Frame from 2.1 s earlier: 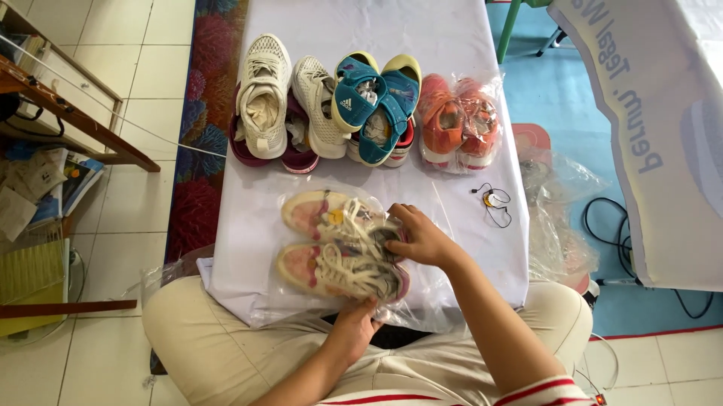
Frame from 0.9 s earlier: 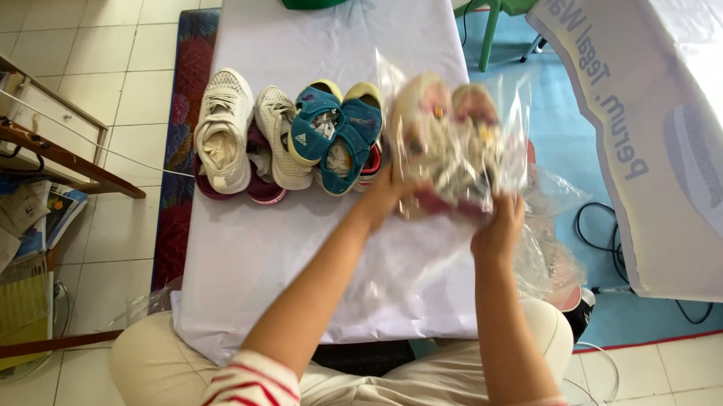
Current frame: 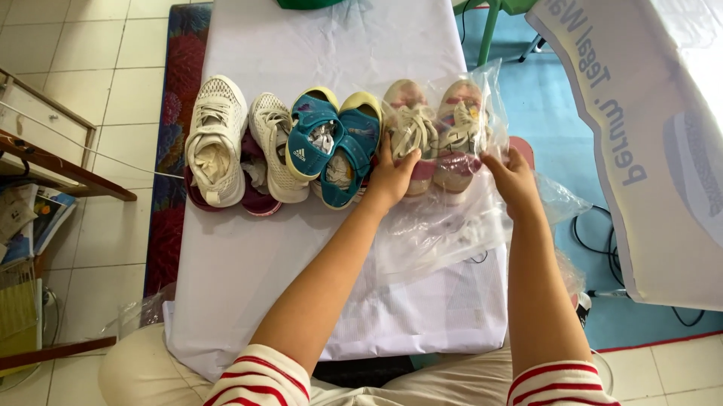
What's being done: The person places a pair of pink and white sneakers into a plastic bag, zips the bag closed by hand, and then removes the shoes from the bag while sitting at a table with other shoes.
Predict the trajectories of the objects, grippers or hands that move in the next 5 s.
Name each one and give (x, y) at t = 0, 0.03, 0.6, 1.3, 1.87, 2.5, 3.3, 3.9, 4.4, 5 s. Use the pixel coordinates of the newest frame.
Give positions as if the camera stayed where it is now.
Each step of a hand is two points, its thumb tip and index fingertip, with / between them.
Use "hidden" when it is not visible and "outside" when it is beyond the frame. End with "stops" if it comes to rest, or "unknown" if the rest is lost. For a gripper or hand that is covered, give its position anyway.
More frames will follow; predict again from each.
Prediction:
empty clear plastic bag: (559, 214) (559, 214) (559, 214) (559, 214) (559, 214) (559, 214) (559, 214) (559, 214) (556, 219) (656, 175)
left hand: (420, 147)/(386, 133) (418, 146)/(385, 133) (419, 174)/(387, 150) (411, 221)/(384, 175) (373, 308)/(369, 290) (388, 308)/(384, 288) (397, 309)/(395, 301) stops
right hand: (476, 152)/(498, 146) (480, 149)/(503, 145) (456, 158)/(478, 135) (460, 193)/(492, 158) (468, 287)/(472, 284) (421, 291)/(419, 290) (486, 284)/(480, 279) (518, 261)/(522, 265) (543, 263)/(536, 256) (644, 263)/(640, 251)

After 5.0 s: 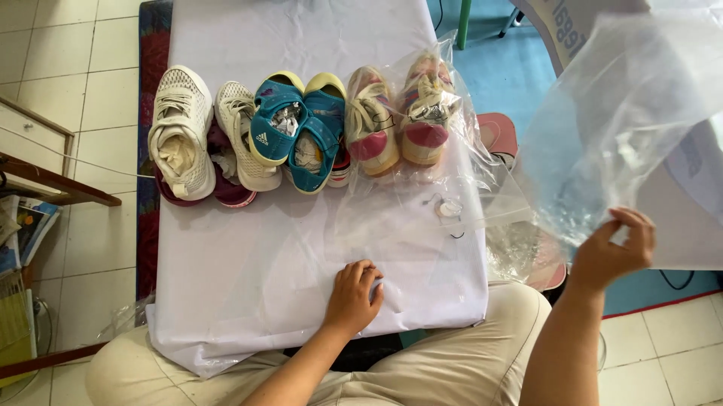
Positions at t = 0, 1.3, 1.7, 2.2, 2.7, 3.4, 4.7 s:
empty clear plastic bag: (616, 130) (313, 217) (271, 277) (280, 284) (267, 285) (260, 275) (279, 265)
left hand: (380, 286)/(378, 278) (263, 269)/(264, 253) (216, 268)/(230, 248) (205, 284)/(207, 275) (193, 296)/(196, 289) (191, 284)/(153, 289) (215, 283)/(177, 277)
right hand: (618, 223)/(612, 211) (372, 276)/(367, 281) (370, 291)/(364, 299) (384, 256)/(381, 246) (425, 232)/(425, 216) (452, 231)/(473, 232) (391, 277)/(392, 268)

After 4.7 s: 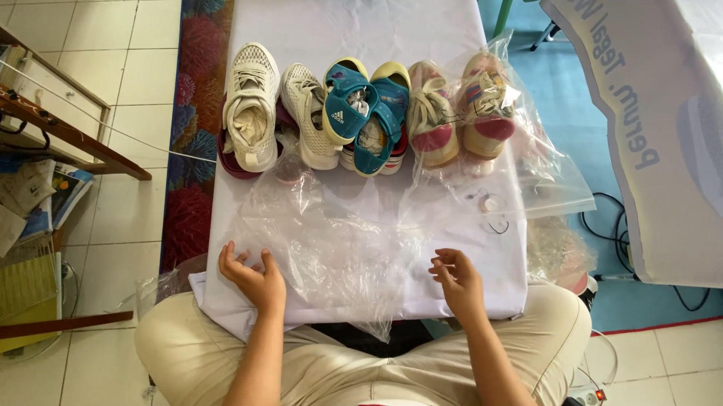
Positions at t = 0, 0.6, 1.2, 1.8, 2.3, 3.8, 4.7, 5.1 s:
empty clear plastic bag: (325, 242) (345, 244) (348, 252) (359, 264) (359, 255) stops
left hand: (264, 254)/(231, 244) (244, 252)/(240, 249) (245, 250)/(254, 261) (261, 230)/(260, 219) (280, 215)/(285, 213) (424, 185)/(420, 164) (407, 129)/(408, 158) (419, 135)/(409, 166)
right hand: (437, 262)/(437, 254) (425, 273)/(430, 258) (432, 272)/(436, 277) (447, 281)/(442, 276) (465, 257)/(446, 241) (572, 131)/(599, 123) (493, 138)/(504, 129) (501, 166)/(515, 148)

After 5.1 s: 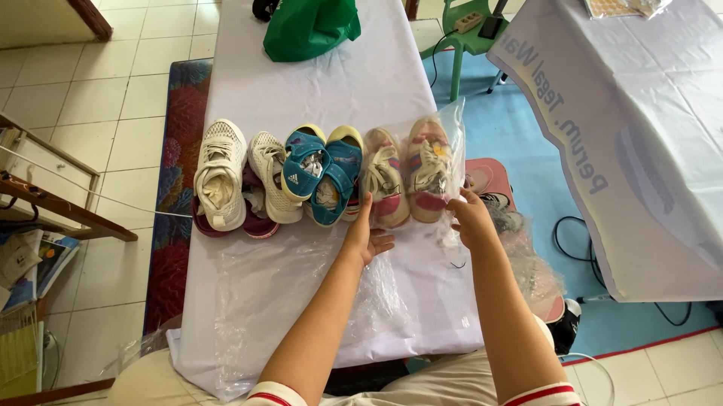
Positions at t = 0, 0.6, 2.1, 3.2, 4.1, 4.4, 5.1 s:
pink and white sneakers in a clear zip bag: (408, 173) (408, 173) (417, 160) (416, 156) (412, 162) (414, 170) (411, 164)
left hand: (368, 189)/(369, 214) (383, 188)/(372, 212) (395, 172)/(389, 188) (409, 177)/(387, 190) (394, 169)/(386, 185) (395, 188)/(384, 197) (391, 173)/(381, 192)
right hand: (448, 209)/(461, 190) (421, 176)/(450, 201) (447, 167)/(462, 171) (461, 176)/(462, 176) (437, 158)/(451, 166) (447, 172)/(461, 181) (444, 166)/(454, 173)

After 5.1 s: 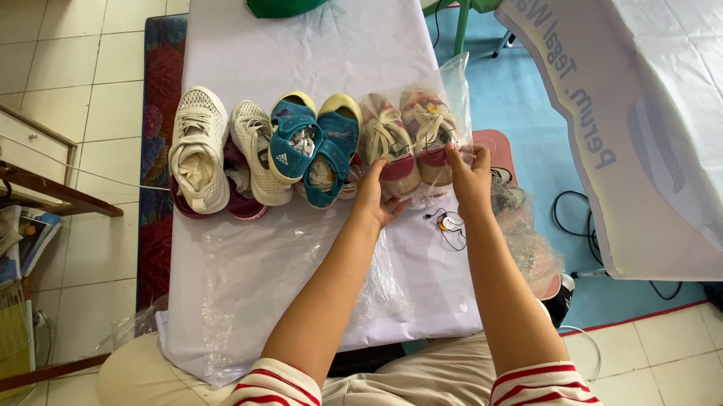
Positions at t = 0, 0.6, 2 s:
left hand: (389, 151)/(377, 171) (379, 148)/(363, 173) (276, 289)/(245, 266)
right hand: (446, 143)/(458, 151) (423, 152)/(438, 138) (386, 288)/(391, 281)

